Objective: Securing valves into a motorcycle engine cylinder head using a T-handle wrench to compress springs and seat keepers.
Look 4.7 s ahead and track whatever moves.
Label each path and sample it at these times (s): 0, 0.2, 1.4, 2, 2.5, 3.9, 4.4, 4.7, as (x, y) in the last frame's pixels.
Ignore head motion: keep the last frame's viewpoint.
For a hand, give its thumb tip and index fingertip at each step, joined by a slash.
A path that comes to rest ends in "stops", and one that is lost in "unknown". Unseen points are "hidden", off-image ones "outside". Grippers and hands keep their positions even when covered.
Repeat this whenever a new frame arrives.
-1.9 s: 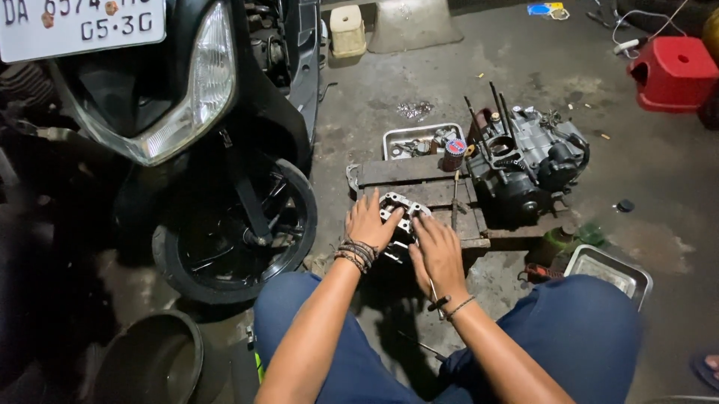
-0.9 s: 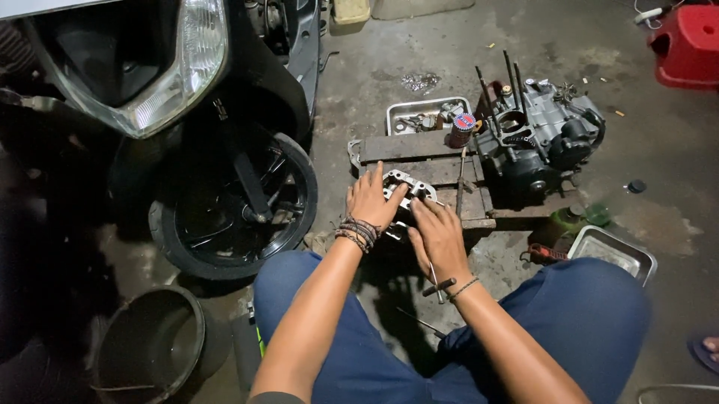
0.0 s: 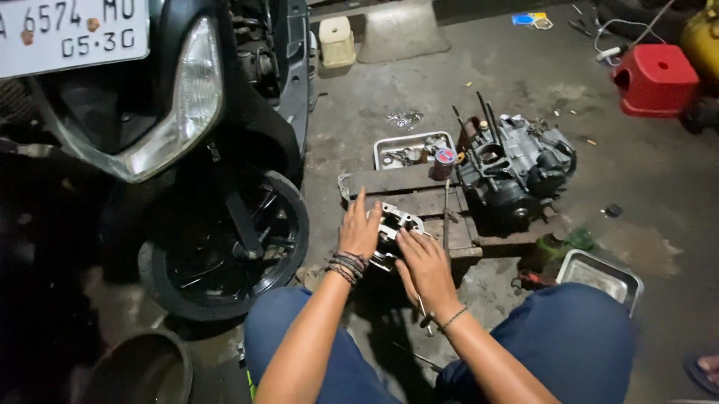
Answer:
metal T-handle wrench: (422, 309) (423, 313) (426, 308) (423, 313) (423, 310) (442, 267) (433, 288) (428, 288)
left hand: (381, 209)/(362, 192) (393, 220)/(364, 204) (390, 221)/(361, 197) (387, 219)/(367, 206) (390, 220)/(367, 207) (385, 243)/(379, 209) (381, 230)/(367, 210) (383, 223)/(368, 201)
right hand: (396, 264)/(396, 234) (395, 263)/(396, 234) (398, 261)/(396, 235) (397, 260)/(398, 229) (399, 259)/(400, 230) (424, 242)/(415, 223) (405, 246)/(404, 223) (401, 247)/(399, 221)

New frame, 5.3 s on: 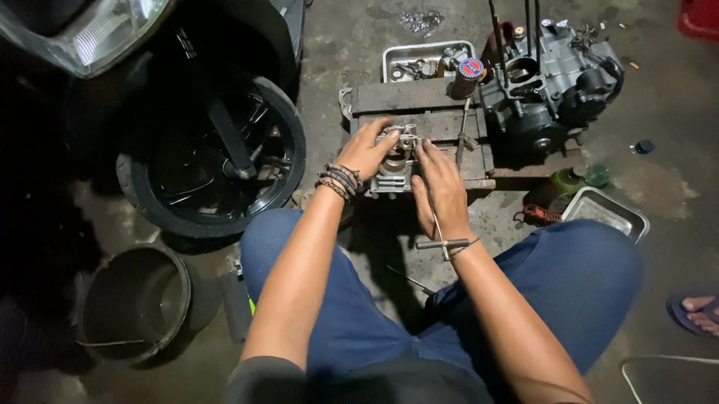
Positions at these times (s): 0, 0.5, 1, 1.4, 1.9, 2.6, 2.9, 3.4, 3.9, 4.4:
silver cylinder head: (393, 162) (395, 161) (397, 161) (398, 162) (399, 163) (400, 164) (401, 163) (400, 163) (400, 160) (402, 148)
metal T-handle wrench: (437, 224) (441, 224) (453, 207) (462, 196) (471, 195) (473, 196) (474, 197) (474, 198) (467, 203) (466, 213)
left hand: (397, 134)/(391, 121) (397, 135)/(392, 123) (397, 135)/(393, 123) (397, 137)/(393, 124) (399, 138)/(393, 124) (399, 140)/(395, 124) (399, 140)/(395, 125) (398, 138)/(394, 124) (398, 134)/(392, 124) (402, 114)/(392, 114)
right hand: (414, 177)/(416, 147) (416, 177)/(415, 148) (424, 174)/(417, 156) (432, 166)/(421, 159) (438, 163)/(425, 161) (441, 164)/(427, 164) (440, 163)/(426, 163) (441, 162)/(427, 163) (435, 165)/(425, 159) (429, 175)/(421, 166)

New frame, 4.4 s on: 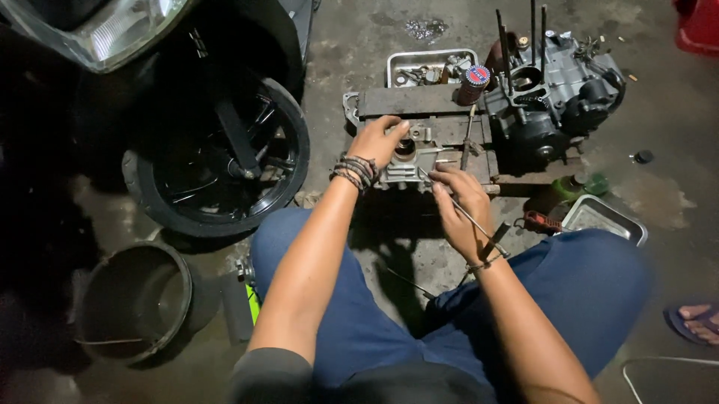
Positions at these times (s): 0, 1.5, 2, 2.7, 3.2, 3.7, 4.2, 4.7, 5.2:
silver cylinder head: (407, 154) (411, 136) (400, 146) (404, 154) (402, 154) (395, 139) stops
metal T-handle wrench: (472, 221) (447, 201) (458, 202) (456, 203) (458, 199) (493, 201) (474, 179) (442, 134) (509, 137)
left hand: (408, 121)/(398, 120) (413, 171)/(397, 121) (406, 151)/(383, 127) (398, 134)/(379, 126) (395, 133)/(378, 120) (427, 172)/(430, 153) (422, 162)/(407, 164) (372, 129)/(366, 144) (420, 139)/(418, 153)
right hand: (435, 183)/(427, 173) (431, 167)/(435, 141) (447, 161)/(447, 135) (439, 166)/(443, 140) (441, 162)/(447, 137) (451, 164)/(443, 153) (478, 155)/(451, 154) (470, 182)/(455, 180) (437, 153)/(425, 126)

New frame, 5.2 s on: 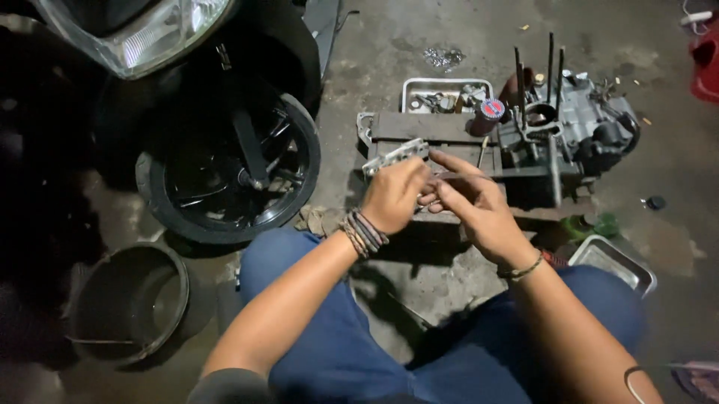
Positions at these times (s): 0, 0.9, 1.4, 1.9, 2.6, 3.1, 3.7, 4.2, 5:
silver cylinder head: (398, 158) (407, 184) (410, 176) (417, 169) (422, 171) (421, 172) (417, 173) stops
metal T-handle wrench: (511, 175) (508, 198) (477, 204) (457, 206) (464, 222) (477, 214) (470, 211) (471, 211) (471, 218)
left hand: (426, 170)/(423, 183) (404, 204)/(385, 156) (403, 203)/(392, 157) (406, 206)/(403, 154) (408, 209)/(410, 154) (405, 209)/(408, 153) (403, 210)/(404, 154) stops
right hand: (442, 185)/(431, 157) (452, 184)/(447, 179) (432, 184)/(424, 182) (424, 186)/(419, 184) (432, 190)/(420, 186) (427, 196)/(417, 192) (433, 185)/(427, 183) (426, 192)/(418, 189) (433, 191)/(429, 195)

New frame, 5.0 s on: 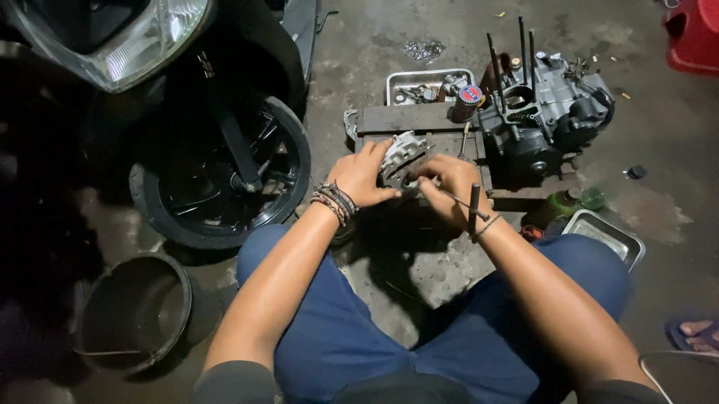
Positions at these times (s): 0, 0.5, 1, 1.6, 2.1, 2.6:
right hand: (423, 178)/(419, 183) (426, 172)/(421, 173) (411, 180)/(412, 171) (415, 185)/(403, 182) (415, 176)/(407, 171) (413, 180)/(404, 177)

